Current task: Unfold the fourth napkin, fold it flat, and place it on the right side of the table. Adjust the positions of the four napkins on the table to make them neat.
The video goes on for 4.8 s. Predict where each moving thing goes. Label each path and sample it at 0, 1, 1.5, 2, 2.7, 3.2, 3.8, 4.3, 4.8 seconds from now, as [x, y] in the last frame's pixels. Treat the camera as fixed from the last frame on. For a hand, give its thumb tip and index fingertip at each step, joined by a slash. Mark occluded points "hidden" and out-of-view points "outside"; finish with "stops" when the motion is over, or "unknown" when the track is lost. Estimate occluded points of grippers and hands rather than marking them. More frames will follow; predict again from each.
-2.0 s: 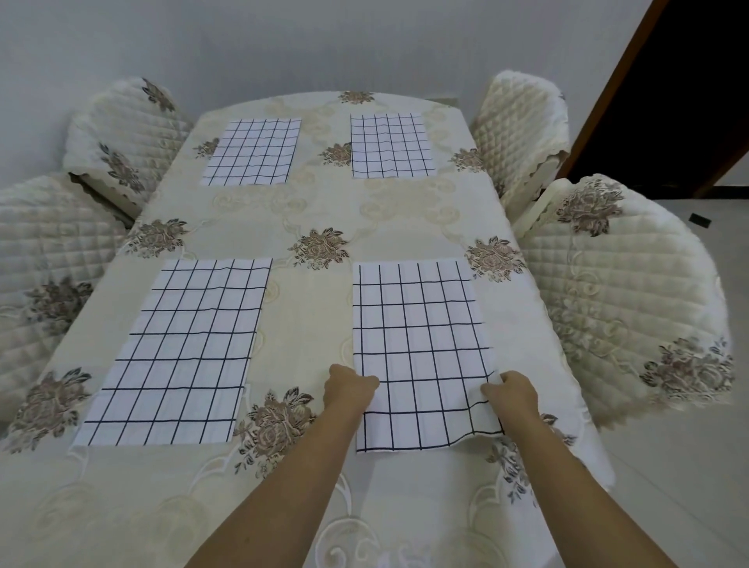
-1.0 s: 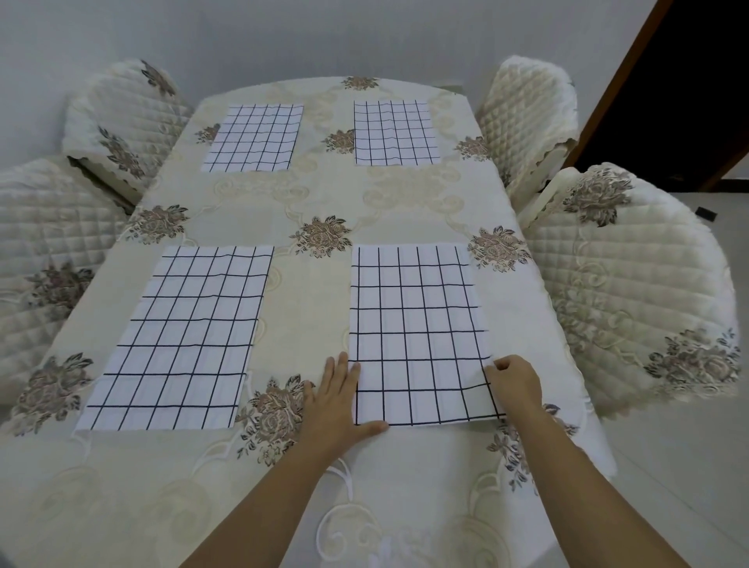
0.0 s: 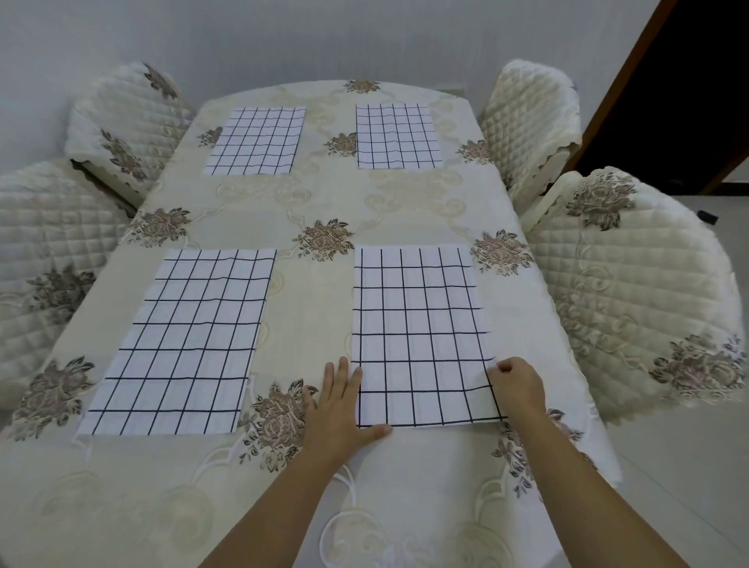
left hand: [393, 427]/[358, 359] [391, 395]/[386, 375] [337, 398]/[329, 370] [379, 525]/[401, 528] outside outside outside [739, 75]/outside [619, 29]/[630, 19]
right hand: [494, 366]/[495, 368] [397, 392]/[396, 370] [494, 377]/[496, 356] [470, 505]/[447, 499] outside outside outside outside [645, 21]/[644, 14]

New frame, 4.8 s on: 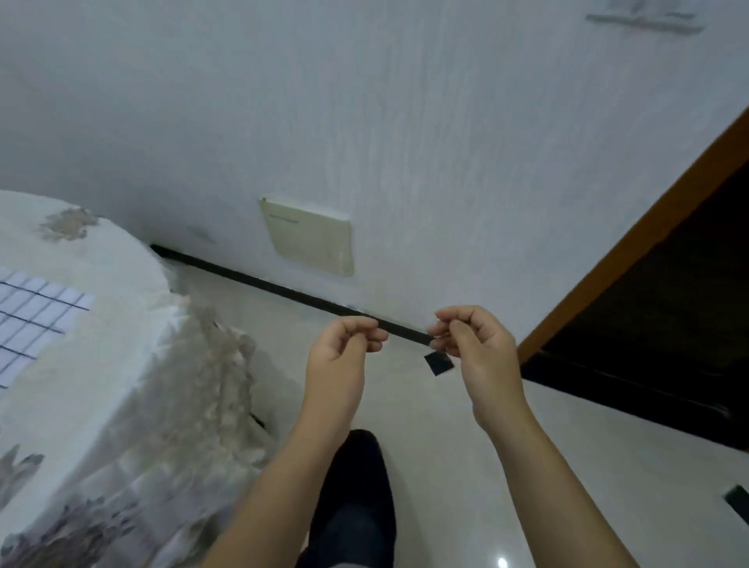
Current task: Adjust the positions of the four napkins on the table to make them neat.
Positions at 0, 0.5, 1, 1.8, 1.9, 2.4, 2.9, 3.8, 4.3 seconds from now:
white checked napkin: [26, 324] [26, 324] [26, 324] [26, 324] [26, 324] outside outside outside outside
left hand: [364, 337]/[382, 330] [242, 164]/[251, 154] [134, 126]/[136, 113] outside [26, 301]/outside [52, 304]/[18, 361] [22, 286]/[20, 358] [26, 329]/outside [100, 318]/[45, 351]
right hand: [455, 328]/[436, 322] [281, 148]/[267, 142] [165, 115]/[155, 111] outside outside outside outside outside outside

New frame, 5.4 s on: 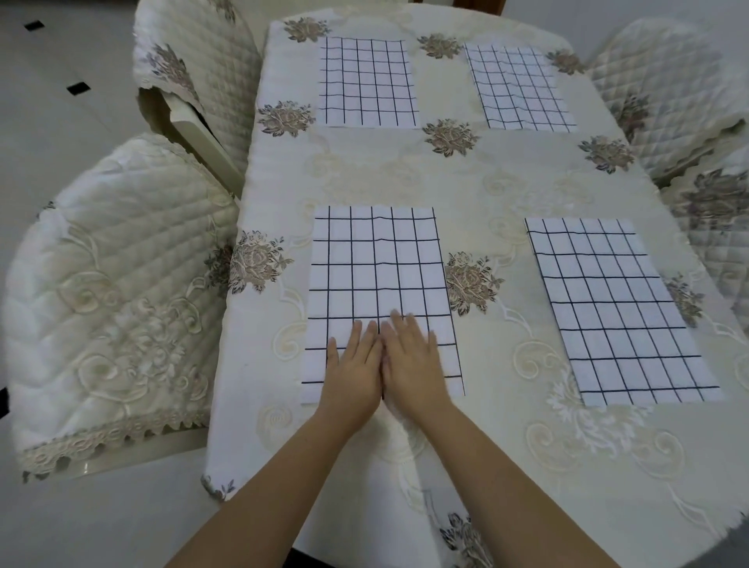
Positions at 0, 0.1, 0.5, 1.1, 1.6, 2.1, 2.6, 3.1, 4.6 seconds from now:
left hand: [373, 374]/[372, 355] [370, 374]/[370, 353] [321, 360]/[313, 342] [333, 375]/[332, 351] [505, 367]/[506, 348] [586, 357]/[561, 345] [587, 352]/[576, 355] [554, 346]/[566, 356] [558, 375]/[543, 346]
right hand: [386, 358]/[385, 332] [376, 357]/[377, 327] [451, 359]/[462, 323] [451, 379]/[450, 342] [574, 354]/[560, 343] [669, 357]/[655, 346] [660, 353]/[650, 344] [643, 348]/[631, 338] [658, 366]/[655, 341]

